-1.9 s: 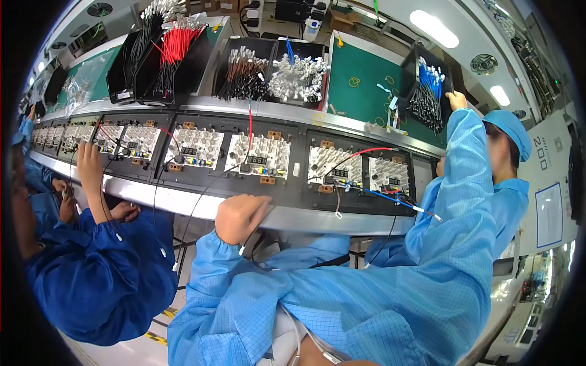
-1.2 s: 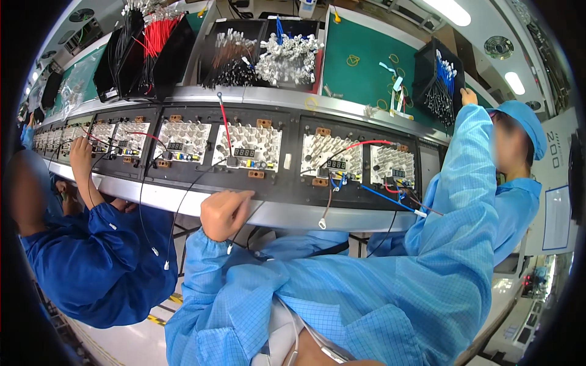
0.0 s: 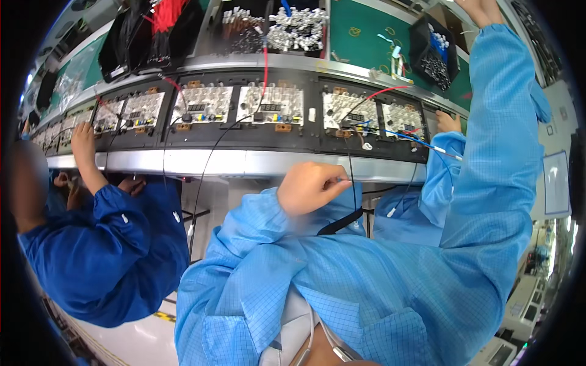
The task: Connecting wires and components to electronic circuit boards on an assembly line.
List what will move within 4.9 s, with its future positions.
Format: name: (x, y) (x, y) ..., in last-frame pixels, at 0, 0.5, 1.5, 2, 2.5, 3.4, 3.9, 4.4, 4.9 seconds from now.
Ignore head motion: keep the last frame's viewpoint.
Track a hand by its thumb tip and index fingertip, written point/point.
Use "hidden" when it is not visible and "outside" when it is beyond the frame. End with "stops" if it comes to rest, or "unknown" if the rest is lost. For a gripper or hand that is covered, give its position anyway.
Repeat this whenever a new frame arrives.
left hand: (341, 185)/(339, 181) (269, 195)/(272, 195) (277, 156)/(279, 155) (294, 140)/(291, 141) (297, 141)/(292, 145) (294, 145)/(289, 146) (295, 156)/(291, 157) (283, 157)/(280, 157) (286, 156)/(283, 158)
right hand: outside (453, 26)/(450, 24) (447, 76)/(447, 73) (466, 58)/(463, 55) (455, 56)/(451, 52) (468, 59)/(464, 56) (516, 127)/(514, 121) (429, 244)/(431, 240) (483, 137)/(479, 124)

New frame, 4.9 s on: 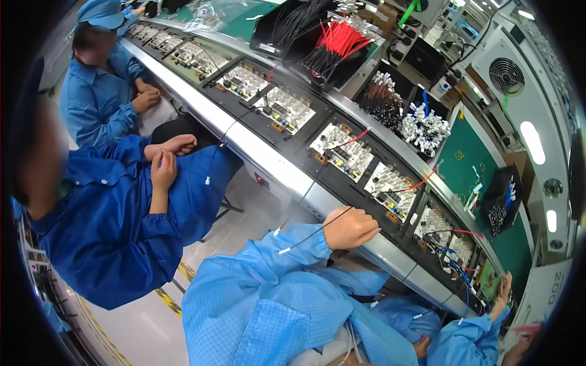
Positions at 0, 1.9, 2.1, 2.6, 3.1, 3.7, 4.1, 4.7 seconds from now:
black bin of blue wires: (501, 200) (501, 200) (501, 200) (501, 200) (501, 200) (501, 200) (505, 201) (477, 161)
left hand: (379, 230)/(375, 229) (377, 234)/(369, 232) (380, 231)/(372, 228) (374, 230)/(365, 228) (371, 230)/(364, 227) (353, 219)/(352, 217) (347, 212)/(346, 211) (348, 210)/(347, 209)
right hand: (498, 292)/(501, 281) (468, 349)/(468, 346) (469, 329)/(467, 326) (424, 332)/(422, 328) (535, 242)/(540, 237) (511, 231)/(509, 235) (504, 215)/(503, 218) (478, 175)/(478, 179)

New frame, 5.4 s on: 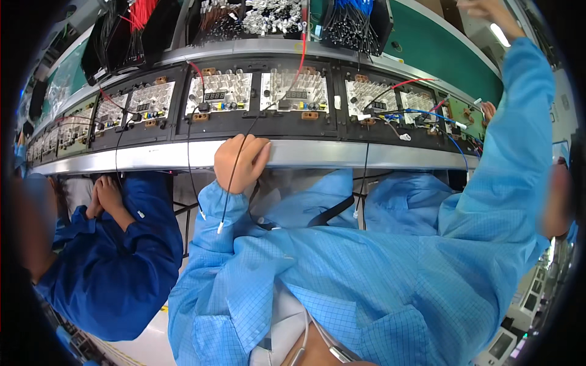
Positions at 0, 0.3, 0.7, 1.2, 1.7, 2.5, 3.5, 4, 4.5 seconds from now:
brown wire with white connector: hidden hidden hidden hidden hidden hidden hidden (107, 161) (126, 158)
brown wire with white connector: hidden hidden hidden hidden hidden hidden hidden (128, 105) (221, 157)
left hand: (266, 145)/(264, 144) (265, 150)/(265, 148) (253, 171)/(256, 166) (193, 202)/(198, 202) (59, 241)/(69, 223) (223, 21)/(212, 26) outside (159, 203)/(182, 185) (158, 154)/(179, 156)

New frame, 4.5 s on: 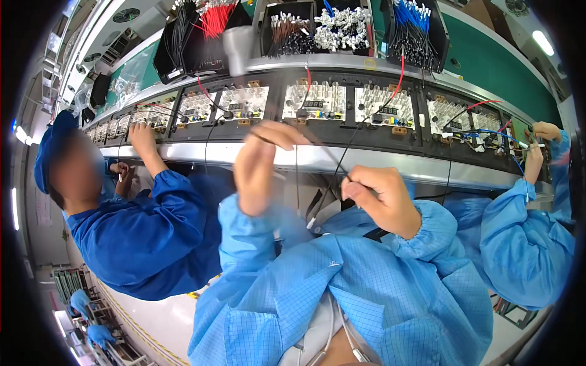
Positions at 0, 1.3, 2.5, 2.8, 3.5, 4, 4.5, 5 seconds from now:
brown wire with white connector: (256, 134) (296, 123) (331, 120) stops
brown wire with white connector: (328, 156) (456, 165) (412, 127) (403, 120) (367, 93) stops
left hand: (273, 143)/(292, 149) (293, 116)/(299, 108) (266, 108)/(285, 99) outside (311, 7)/(300, 12) (284, 11)/(280, 9) outside outside
right hand: (346, 186)/(351, 193) (398, 169)/(398, 166) (389, 124)/(388, 122) (389, 123)/(388, 121) (389, 169)/(388, 154) (368, 178)/(364, 163) (356, 169)/(352, 151) (348, 164)/(344, 148)

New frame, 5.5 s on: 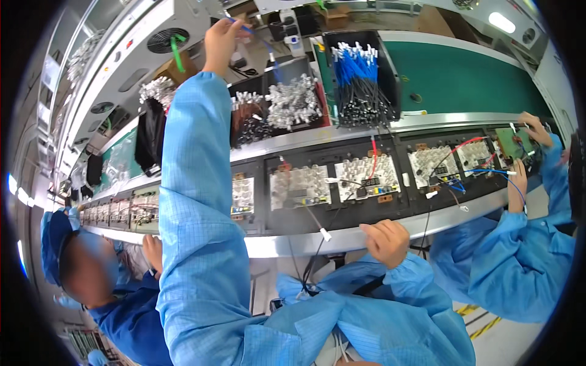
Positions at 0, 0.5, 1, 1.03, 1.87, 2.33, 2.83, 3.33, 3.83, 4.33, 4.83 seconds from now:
blue double wire with ring terminal: (263, 43) (399, 156) (434, 266) (430, 270) (407, 258) (409, 250) (393, 288) (408, 285) (413, 268) (422, 256) (403, 191)
blue double wire with ring terminal: hidden hidden hidden hidden hidden hidden (215, 247) (266, 204) (272, 195) (274, 194) (275, 189)
left hand: (241, 20)/(242, 23) (435, 101)/(412, 108) (303, 35)/(309, 33) (293, 38)/(296, 35) (254, 74)/(248, 71) (232, 38)/(240, 43) (245, 212)/(249, 206) (278, 201)/(281, 196) (284, 197)/(285, 191) stops
right hand: (370, 235)/(364, 226) (412, 262)/(415, 244) (380, 247)/(381, 247) (382, 249)/(383, 248) (365, 245)/(370, 246) (376, 227)/(375, 223) (382, 244)/(378, 247) (382, 250)/(389, 255) (388, 241)/(395, 243) (399, 230)/(403, 232) (387, 192)/(384, 190)

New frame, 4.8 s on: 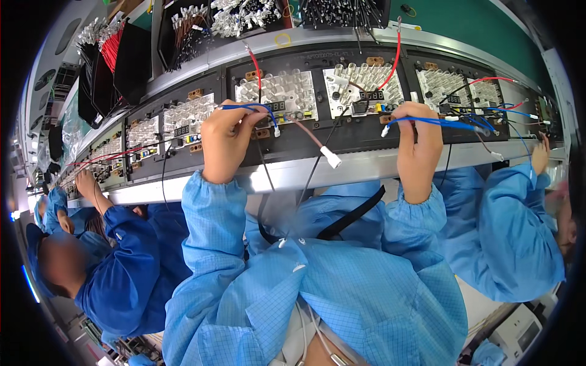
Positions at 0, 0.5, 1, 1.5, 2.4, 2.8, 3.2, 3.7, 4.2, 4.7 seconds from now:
blue double wire with ring terminal: (432, 122) (408, 98) (399, 91) (391, 98) stops
blue double wire with ring terminal: (247, 107) (242, 114) (231, 114) stops
blue wire with white connector: hidden hidden hidden hidden hidden outside outside outside (140, 125) (55, 188)
blue wire with white connector: hidden hidden hidden hidden hidden hidden hidden hidden (157, 122) (532, 189)
left hand: (260, 116)/(263, 110) (260, 119)/(261, 112) (255, 118)/(256, 109) (246, 125)/(245, 103) (226, 172)/(230, 169) (220, 168)/(226, 165) (196, 164)/(199, 156) (186, 175)/(184, 166) (248, 250)/(231, 209) (93, 127)/(94, 123)
right hand: (405, 118)/(401, 115) (394, 106)/(389, 103) (389, 104)/(384, 100) (395, 133)/(399, 114) outside/(362, 4) outside outside outside (215, 251)/(235, 242) (450, 157)/(446, 142)

